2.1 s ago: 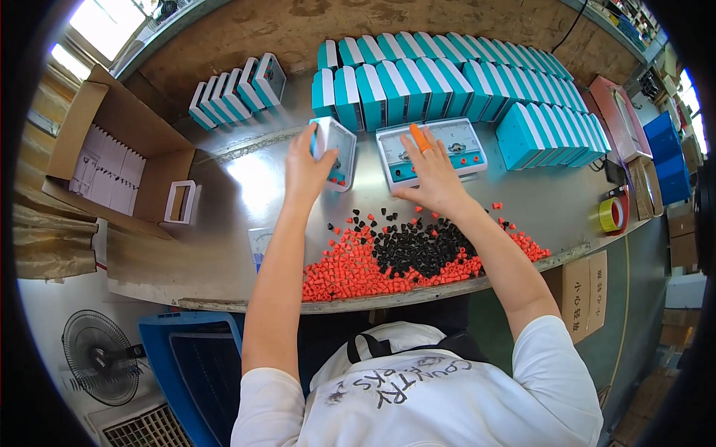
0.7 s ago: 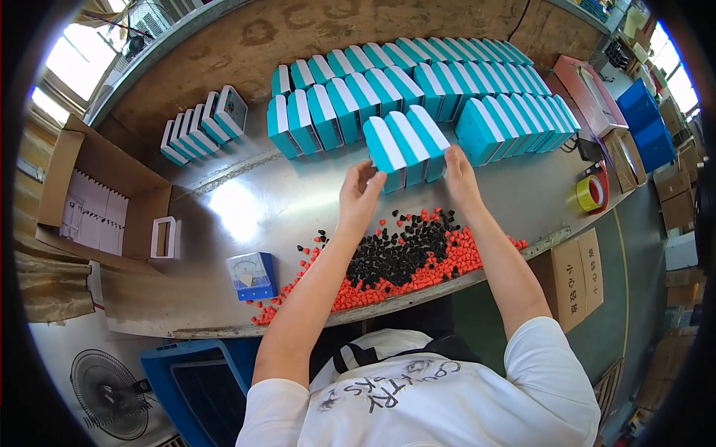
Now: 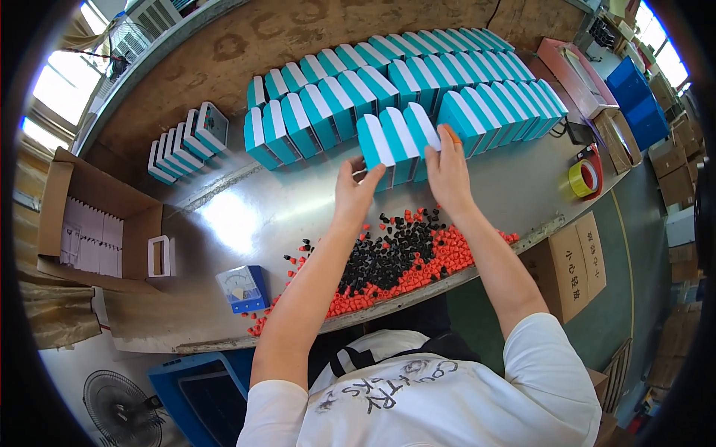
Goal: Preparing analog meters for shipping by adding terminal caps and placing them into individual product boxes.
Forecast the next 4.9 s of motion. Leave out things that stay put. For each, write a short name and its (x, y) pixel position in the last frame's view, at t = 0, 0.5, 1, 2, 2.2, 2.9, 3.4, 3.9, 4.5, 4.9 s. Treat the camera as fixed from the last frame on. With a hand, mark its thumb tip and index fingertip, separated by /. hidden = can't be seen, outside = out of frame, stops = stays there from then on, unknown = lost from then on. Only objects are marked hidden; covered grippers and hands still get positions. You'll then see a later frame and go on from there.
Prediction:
teal and white product box: (375, 150) (402, 132) (400, 140) stops
teal and white product box: (398, 143) (426, 126) stops
teal and white product box: (422, 136) (445, 119) stops
blue analog meter: (243, 288) (243, 288) (248, 240) (257, 225) (258, 225) (261, 223) (260, 224) (262, 225) stops
left hand: (383, 165)/(368, 157) (311, 205)/(290, 184) (251, 218)/(230, 220) (243, 253)/(243, 246) (250, 247)/(248, 241) (263, 245)/(257, 243) (257, 247)/(256, 237) (249, 235)/(240, 219) (254, 231)/(241, 212) (255, 232)/(241, 212)
right hand: (422, 151)/(436, 134) (388, 180)/(392, 156) (336, 223)/(337, 220) (303, 259)/(303, 258) (302, 266)/(301, 265) (280, 230)/(281, 227) (281, 230)/(288, 222) (281, 226)/(284, 221) (282, 227)/(292, 221) (280, 226)/(291, 220)

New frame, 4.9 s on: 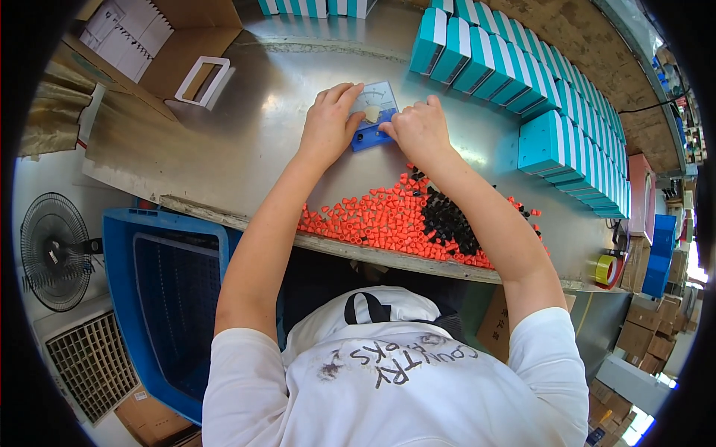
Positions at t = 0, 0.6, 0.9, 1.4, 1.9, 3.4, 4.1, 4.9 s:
red terminal cap: hidden (389, 145) (388, 141) (384, 136) (381, 130) (381, 130) (381, 130) hidden
left hand: (358, 116)/(358, 86) (358, 115)/(359, 85) (360, 116)/(360, 86) (361, 117)/(360, 87) (360, 117)/(356, 87) (369, 141)/(363, 137) (364, 140)/(362, 132) (351, 113)/(349, 87)
right hand: (387, 128)/(403, 130) (396, 151)/(397, 148) (386, 134)/(384, 132) (379, 130)/(385, 130) (376, 148)/(371, 140) (384, 132)/(384, 131) (400, 125)/(399, 123) (373, 138)/(372, 132)

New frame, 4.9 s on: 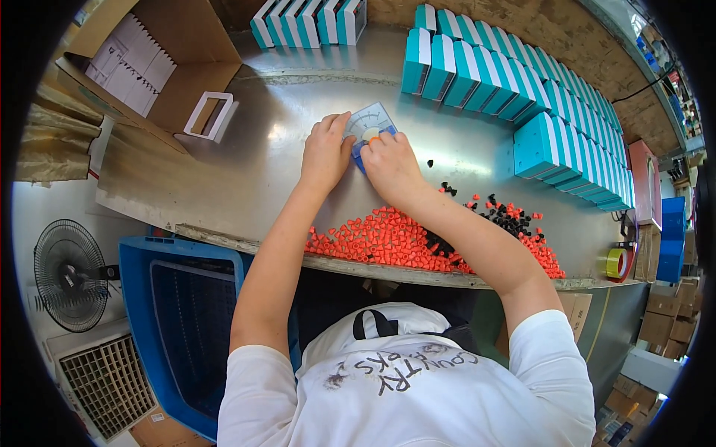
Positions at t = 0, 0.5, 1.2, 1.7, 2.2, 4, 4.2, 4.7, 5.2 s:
blue analog meter: (369, 133) (373, 130) (420, 128) (480, 157) (415, 162) (593, 241) (587, 248) (592, 245) (599, 237)
left hand: (351, 138)/(348, 114) (351, 138)/(348, 114) (393, 111)/(398, 106) (467, 157)/(449, 115) (391, 171)/(393, 130) (581, 236)/(592, 221) (577, 244)/(587, 232) (580, 247)/(589, 233) (589, 240)/(596, 225)
right hand: (374, 161)/(373, 155) (368, 162)/(371, 159) (426, 152)/(438, 120) (503, 172)/(497, 153) (440, 173)/(451, 134) (579, 292)/(591, 286) (580, 330)/(587, 327) (611, 303)/(612, 302) (649, 255)/(646, 255)

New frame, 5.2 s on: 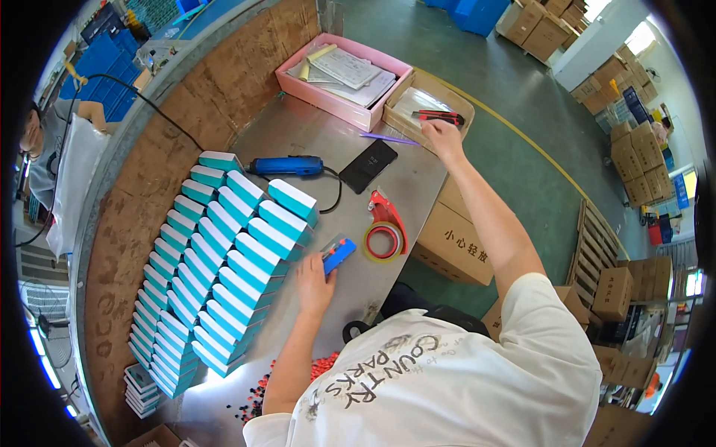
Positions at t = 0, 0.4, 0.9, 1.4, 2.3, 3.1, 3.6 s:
red terminal cap: hidden hidden (341, 257) (346, 260) (343, 240) stops
red terminal cap: hidden hidden (331, 266) (335, 269) (333, 249) stops
clear plastic bag: hidden hidden (321, 59) (312, 51) (381, 160) (367, 275) (361, 285)
left hand: (333, 273)/(321, 256) (328, 280)/(316, 264) (334, 291)/(322, 271) (339, 295)/(328, 273) (351, 177)/(321, 130) (337, 268)/(345, 275) (320, 284)/(323, 293)
right hand: (423, 126)/(423, 125) (383, 94)/(384, 92) (314, 71)/(314, 60) (313, 40)/(314, 37) (371, 144)/(347, 142) (370, 236)/(368, 241) (372, 235)/(367, 250)

